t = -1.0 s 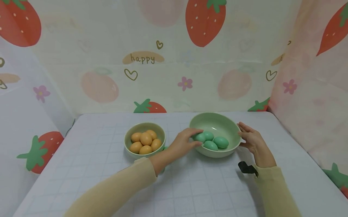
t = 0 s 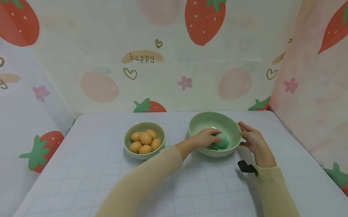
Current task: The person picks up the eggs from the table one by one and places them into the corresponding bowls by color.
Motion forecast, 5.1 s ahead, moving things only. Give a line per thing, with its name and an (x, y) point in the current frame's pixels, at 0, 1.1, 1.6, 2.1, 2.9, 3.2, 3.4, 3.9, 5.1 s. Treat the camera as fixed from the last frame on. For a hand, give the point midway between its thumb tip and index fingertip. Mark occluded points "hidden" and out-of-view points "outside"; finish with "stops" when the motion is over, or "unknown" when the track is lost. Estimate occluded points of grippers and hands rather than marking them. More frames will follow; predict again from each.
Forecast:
green egg: (220, 139) (221, 145) (221, 147) (218, 146) stops
left hand: (217, 134) (218, 140) (217, 143) (212, 139) (188, 140) (177, 145) (172, 147) (164, 154) (161, 163)

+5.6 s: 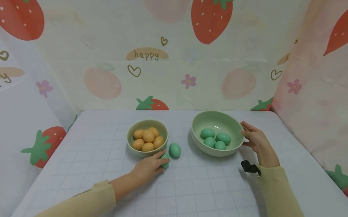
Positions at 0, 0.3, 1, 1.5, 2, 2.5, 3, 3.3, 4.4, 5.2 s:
green egg: (164, 160) (164, 161) (169, 158) (178, 156) (185, 148) (193, 143) (201, 138) (205, 138) (216, 134) (217, 138)
left hand: (165, 162) (165, 162) (171, 158) (179, 156) (186, 147) (192, 140) (200, 138) (203, 136) (216, 133) (214, 135)

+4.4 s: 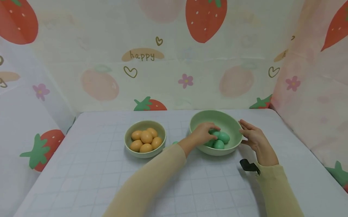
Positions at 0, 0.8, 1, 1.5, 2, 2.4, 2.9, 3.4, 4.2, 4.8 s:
green egg: (176, 143) (176, 143) (176, 143) (176, 143) (176, 143) (176, 143) (176, 143) (176, 143) (176, 151) (177, 151)
left hand: (214, 132) (212, 134) (212, 135) (212, 135) (210, 131) (202, 133) (189, 144) (181, 146) stops

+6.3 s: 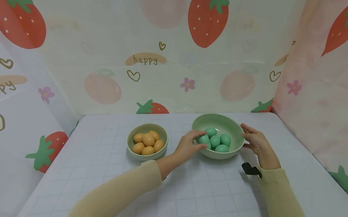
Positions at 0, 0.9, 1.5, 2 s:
green egg: (202, 140) (216, 142) (216, 146) (216, 148)
left hand: (203, 137) (215, 140) (214, 145) (213, 146)

